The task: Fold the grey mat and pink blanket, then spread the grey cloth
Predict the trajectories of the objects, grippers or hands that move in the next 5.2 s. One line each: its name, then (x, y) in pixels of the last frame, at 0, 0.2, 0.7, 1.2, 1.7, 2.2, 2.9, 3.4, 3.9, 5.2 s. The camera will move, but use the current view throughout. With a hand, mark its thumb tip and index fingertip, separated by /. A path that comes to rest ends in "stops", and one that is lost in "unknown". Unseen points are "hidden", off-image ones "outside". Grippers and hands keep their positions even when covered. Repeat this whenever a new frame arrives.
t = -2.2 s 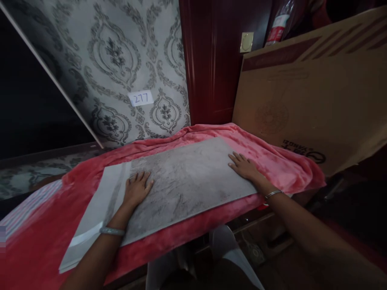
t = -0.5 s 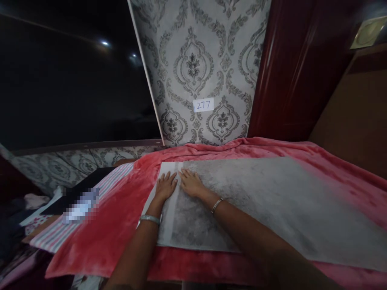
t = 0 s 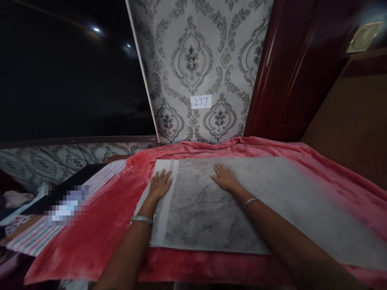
right hand: (211, 175)/(213, 167) (217, 171)/(219, 164) (185, 174)/(186, 166) (238, 167)/(239, 161) (191, 203)/(188, 189) (238, 192)/(237, 180) (263, 180)/(260, 171) (255, 169)/(252, 161) (272, 161)/(273, 156) (305, 191)/(305, 182)

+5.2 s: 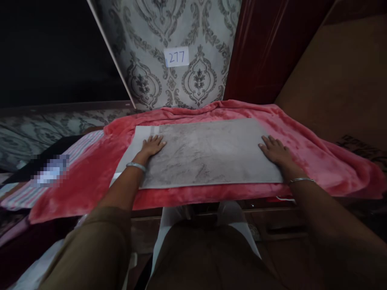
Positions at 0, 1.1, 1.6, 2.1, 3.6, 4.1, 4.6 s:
left hand: (165, 142)/(162, 136) (149, 154)/(144, 146) (145, 153)/(140, 147) (145, 148)/(143, 149) (149, 135)/(149, 131) stops
right hand: (259, 143)/(262, 138) (260, 143)/(263, 138) (259, 144)/(262, 139) (258, 144)/(258, 137) (194, 128)/(198, 124) (230, 124)/(232, 119) (255, 126)/(258, 123)

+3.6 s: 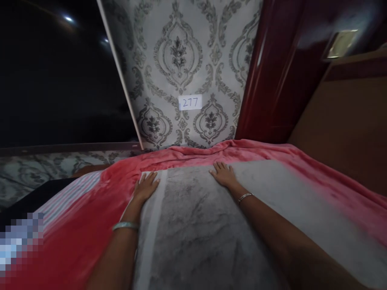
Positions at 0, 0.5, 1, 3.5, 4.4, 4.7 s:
grey towel mat: (227, 222) (227, 222) (227, 222) (266, 217) (259, 212) (259, 212)
left hand: (158, 180)/(157, 173) (156, 178)/(155, 172) (157, 178)/(155, 171) (252, 226)/(253, 208) (217, 214)/(212, 196) (202, 203)/(199, 193)
right hand: (211, 171)/(213, 164) (252, 166)/(253, 159) (286, 171)/(286, 167) (267, 192)/(262, 182) (270, 192)/(265, 182) (248, 186)/(244, 175)

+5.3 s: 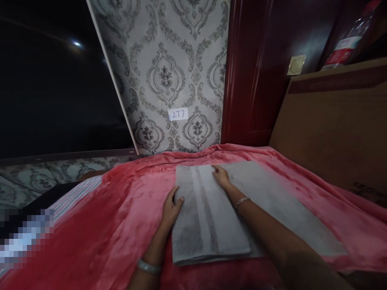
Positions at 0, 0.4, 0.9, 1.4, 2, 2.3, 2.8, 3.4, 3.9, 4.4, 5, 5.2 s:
right hand: (213, 173)/(211, 166) (215, 174)/(212, 165) (223, 188)/(224, 178) (238, 227)/(231, 206) (239, 225)/(232, 210) (239, 223)/(231, 209) (235, 221)/(227, 208) (223, 237)/(215, 215) (224, 238)/(214, 216) (223, 234)/(216, 215) (306, 210)/(305, 197) (306, 210)/(302, 204)

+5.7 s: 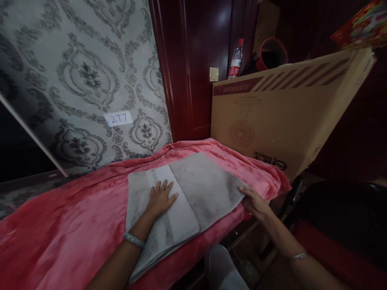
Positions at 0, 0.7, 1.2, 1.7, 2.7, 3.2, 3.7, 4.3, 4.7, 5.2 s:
grey towel mat: (183, 200) (161, 215) (163, 211) (160, 213) stops
right hand: (237, 188)/(235, 185) (176, 198)/(167, 194) (172, 245)/(153, 230) (161, 250)/(143, 241) (155, 223)/(149, 210) (158, 223)/(150, 214) (159, 265)/(147, 244) (175, 222)/(172, 205) (193, 202)/(192, 195) (192, 200)/(195, 203)

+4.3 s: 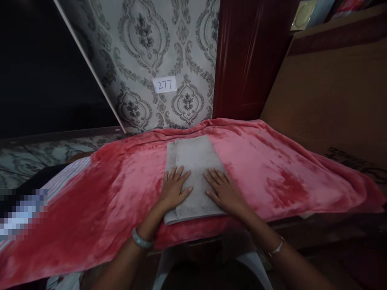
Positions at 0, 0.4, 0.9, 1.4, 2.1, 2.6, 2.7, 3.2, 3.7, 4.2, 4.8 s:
left hand: (190, 188)/(190, 173) (187, 187)/(188, 173) (187, 187)/(188, 173) (184, 188)/(187, 175) (183, 189)/(186, 175) (183, 189)/(187, 176) (183, 189)/(187, 176) (182, 187)/(185, 180) (180, 186)/(184, 181) (186, 197)/(190, 184) (177, 220)/(189, 201)
right hand: (205, 190)/(203, 175) (227, 179)/(225, 172) (225, 177)/(227, 180) (205, 176)/(204, 164) (211, 152)/(214, 153) (196, 149)/(199, 143) (196, 149)/(199, 143) (177, 157)/(177, 150) (184, 179)/(180, 169) (209, 205)/(199, 190) (217, 216)/(210, 196)

